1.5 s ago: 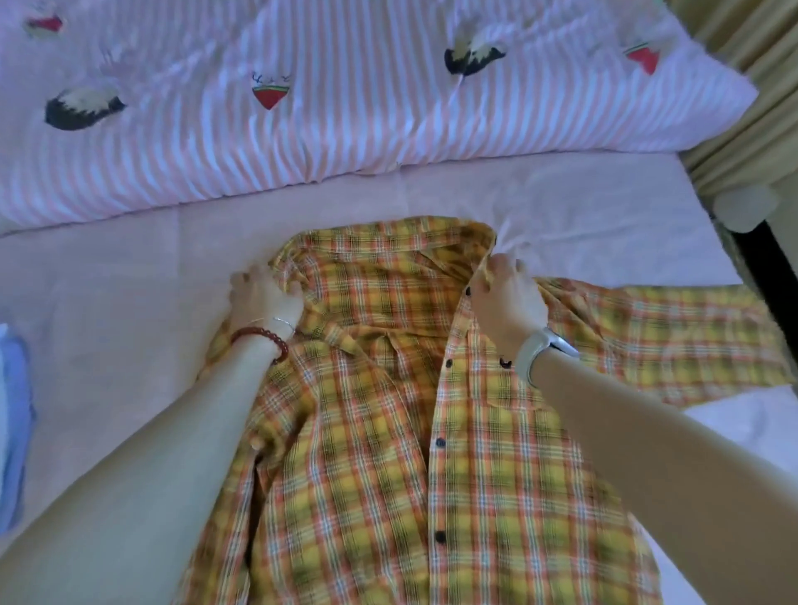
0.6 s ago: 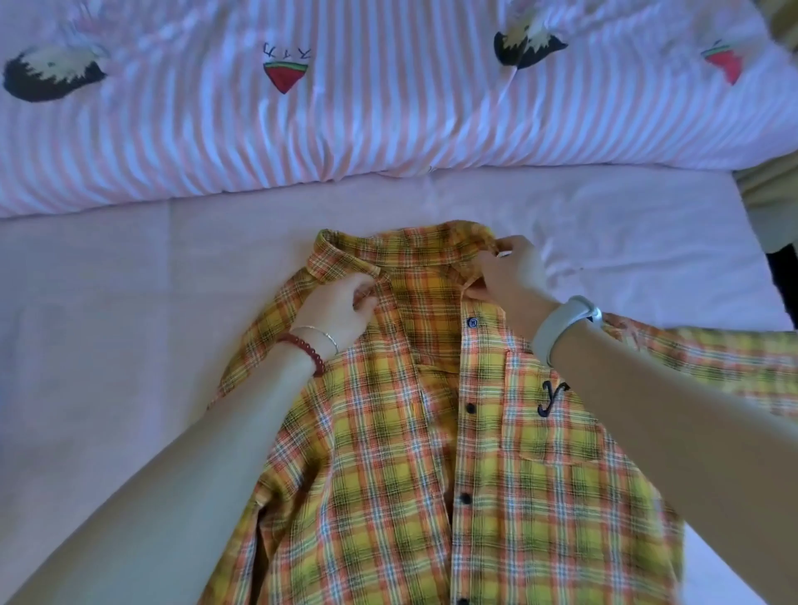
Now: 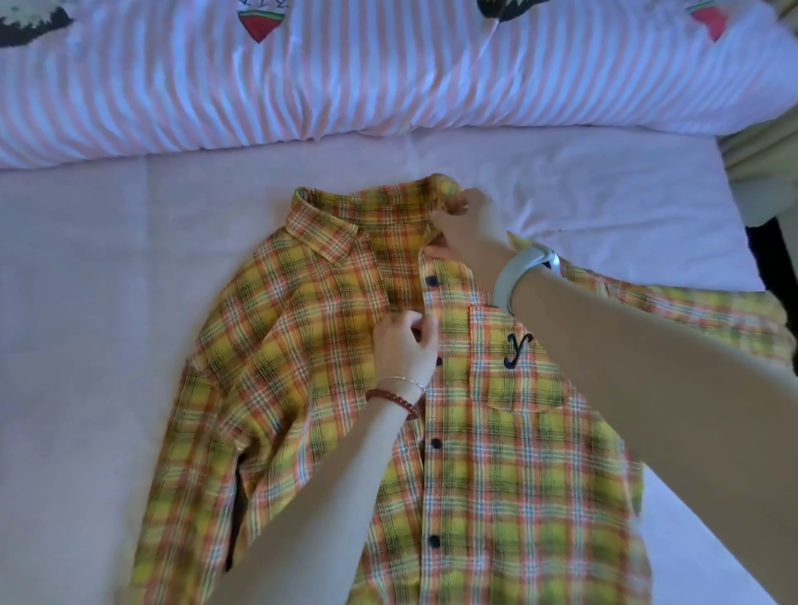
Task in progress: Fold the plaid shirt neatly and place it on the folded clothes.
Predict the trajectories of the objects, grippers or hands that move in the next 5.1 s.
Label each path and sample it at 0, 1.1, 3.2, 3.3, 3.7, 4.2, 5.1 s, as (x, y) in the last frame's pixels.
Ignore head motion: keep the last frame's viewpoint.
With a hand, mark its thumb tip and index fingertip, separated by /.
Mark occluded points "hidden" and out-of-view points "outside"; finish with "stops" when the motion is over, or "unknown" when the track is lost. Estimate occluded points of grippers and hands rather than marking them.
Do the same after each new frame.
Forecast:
yellow plaid shirt: (426, 430) (412, 433) (501, 416) (523, 417) (468, 445) (408, 476) (333, 509)
left hand: (431, 310)/(432, 332) (446, 538)/(417, 561) (663, 432)/(642, 383) (665, 422)/(643, 386) unknown
right hand: (435, 212)/(440, 207) (499, 569)/(490, 526) outside outside unknown

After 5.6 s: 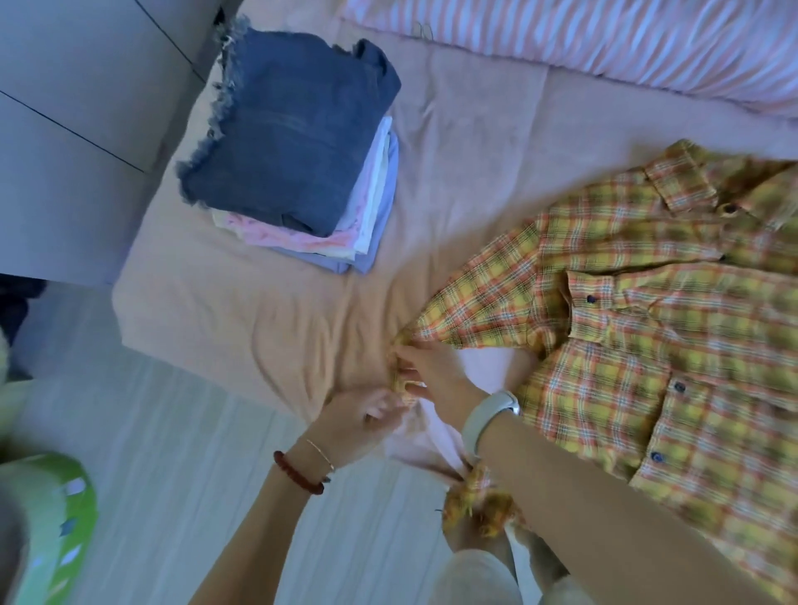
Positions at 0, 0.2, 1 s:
yellow plaid shirt: (661, 368) (661, 372) (706, 410)
left hand: (407, 412)/(403, 414) (397, 396)/(376, 365) (274, 343)/(317, 344)
right hand: (396, 350)/(397, 352) (438, 379)/(431, 383) (338, 397)/(355, 344)

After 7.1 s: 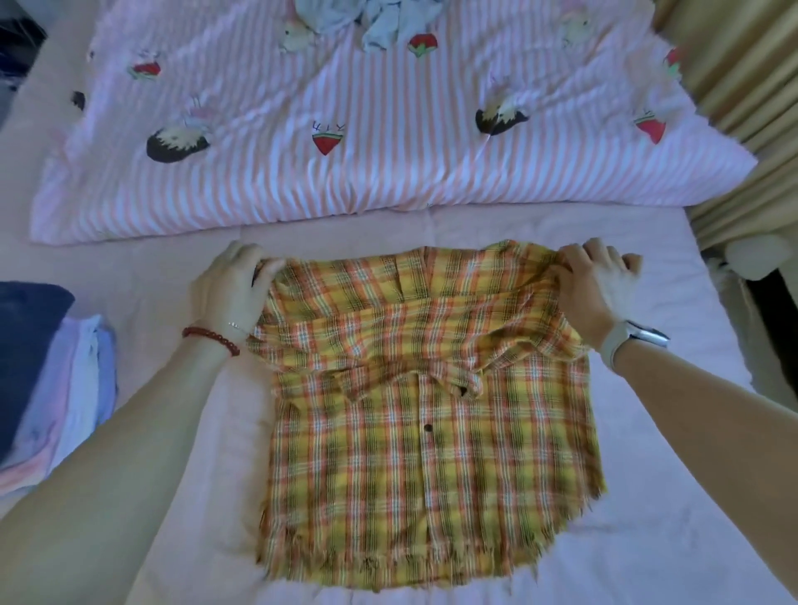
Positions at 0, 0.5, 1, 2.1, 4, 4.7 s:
yellow plaid shirt: (426, 405) (427, 437) (428, 469) (424, 467) (414, 467) (413, 466)

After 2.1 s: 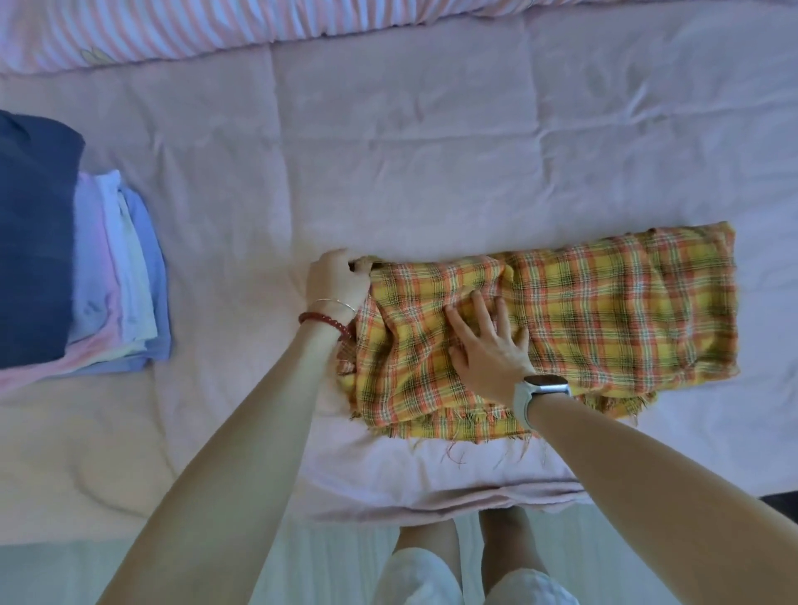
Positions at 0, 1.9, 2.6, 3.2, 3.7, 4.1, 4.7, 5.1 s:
yellow plaid shirt: (536, 331) (529, 330) (528, 330) (516, 334) (516, 332) (528, 327) (535, 324) (528, 324)
left hand: (361, 264)/(366, 279) (328, 262)/(321, 256) (372, 373)/(367, 374) (464, 362)/(460, 318) (607, 253)/(585, 223) (569, 253)/(562, 256) (631, 367)/(637, 327) (620, 361)/(625, 319)
right hand: (451, 344)/(448, 302) (417, 420)/(403, 363) (418, 400)/(409, 362) (573, 362)/(558, 336) (708, 219)/(700, 234) (738, 231)/(732, 223) (734, 222)/(731, 224) (728, 216)/(716, 225)

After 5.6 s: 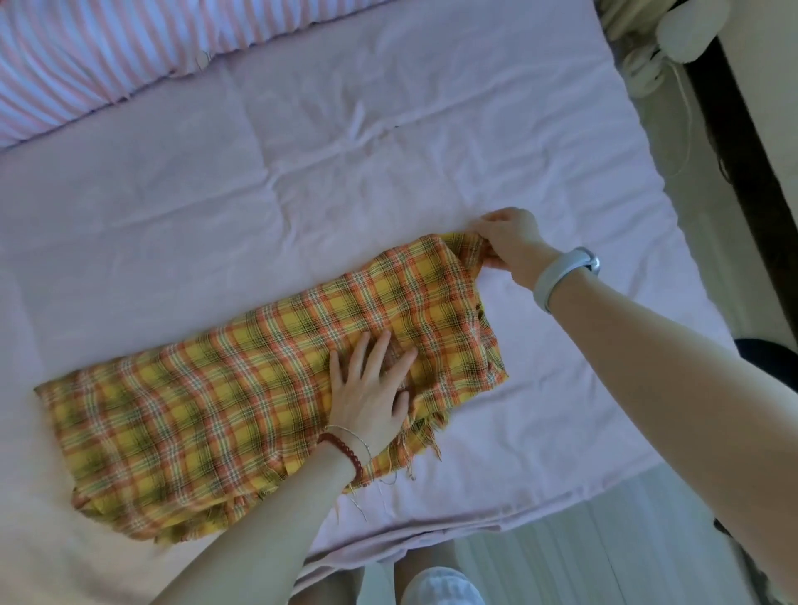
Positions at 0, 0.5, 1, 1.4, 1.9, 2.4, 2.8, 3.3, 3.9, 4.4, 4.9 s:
yellow plaid shirt: (282, 387) (287, 380) (284, 377) (284, 379) (274, 388) (218, 434) (118, 472) (142, 454) (173, 444) (145, 451) (133, 456)
left hand: (404, 389)/(409, 351) (416, 309)/(410, 282) (412, 329)/(407, 275) (409, 335)/(405, 292) (408, 441)/(416, 404) (256, 443)/(250, 404) (20, 531)/(53, 516) (100, 460)/(98, 453) (139, 477)/(132, 480) (78, 549)/(60, 568) (37, 459)/(34, 470)
right hand: (476, 223)/(475, 224) (456, 238)/(452, 238) (484, 226)/(475, 235) (500, 221)/(490, 216) (448, 323)/(465, 322) (327, 385)/(341, 347) (42, 514)/(55, 466) (178, 470)/(164, 435) (184, 453)/(182, 410) (163, 457)/(166, 417) (105, 441)/(90, 401)

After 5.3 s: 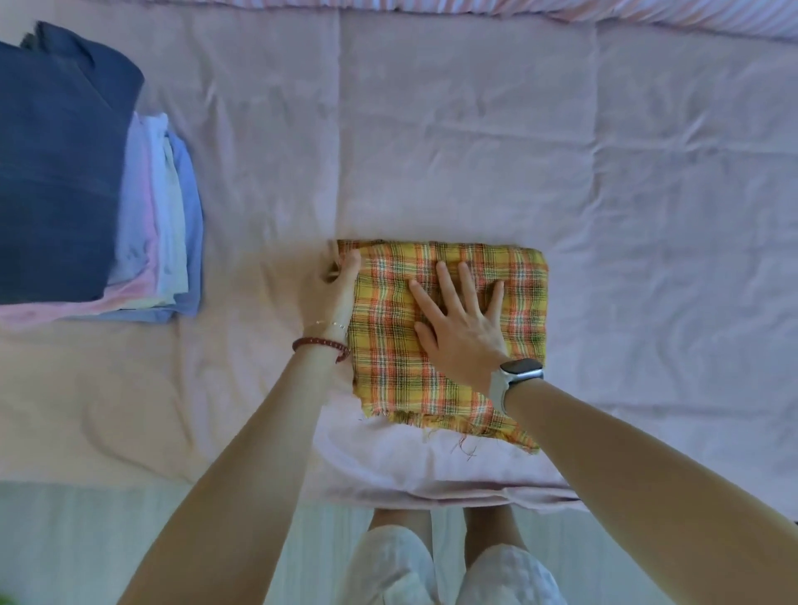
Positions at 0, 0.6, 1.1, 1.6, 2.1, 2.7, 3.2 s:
yellow plaid shirt: (446, 337) (443, 335) (444, 338) (458, 353) (79, 318) outside outside
left hand: (354, 245)/(355, 281) (431, 342)/(425, 308) (370, 314)/(338, 281) (388, 323)/(341, 291) outside outside outside
right hand: (416, 319)/(413, 275) (457, 382)/(455, 344) (540, 360)/(548, 330) (528, 335)/(547, 301) (199, 243)/(243, 153) outside outside

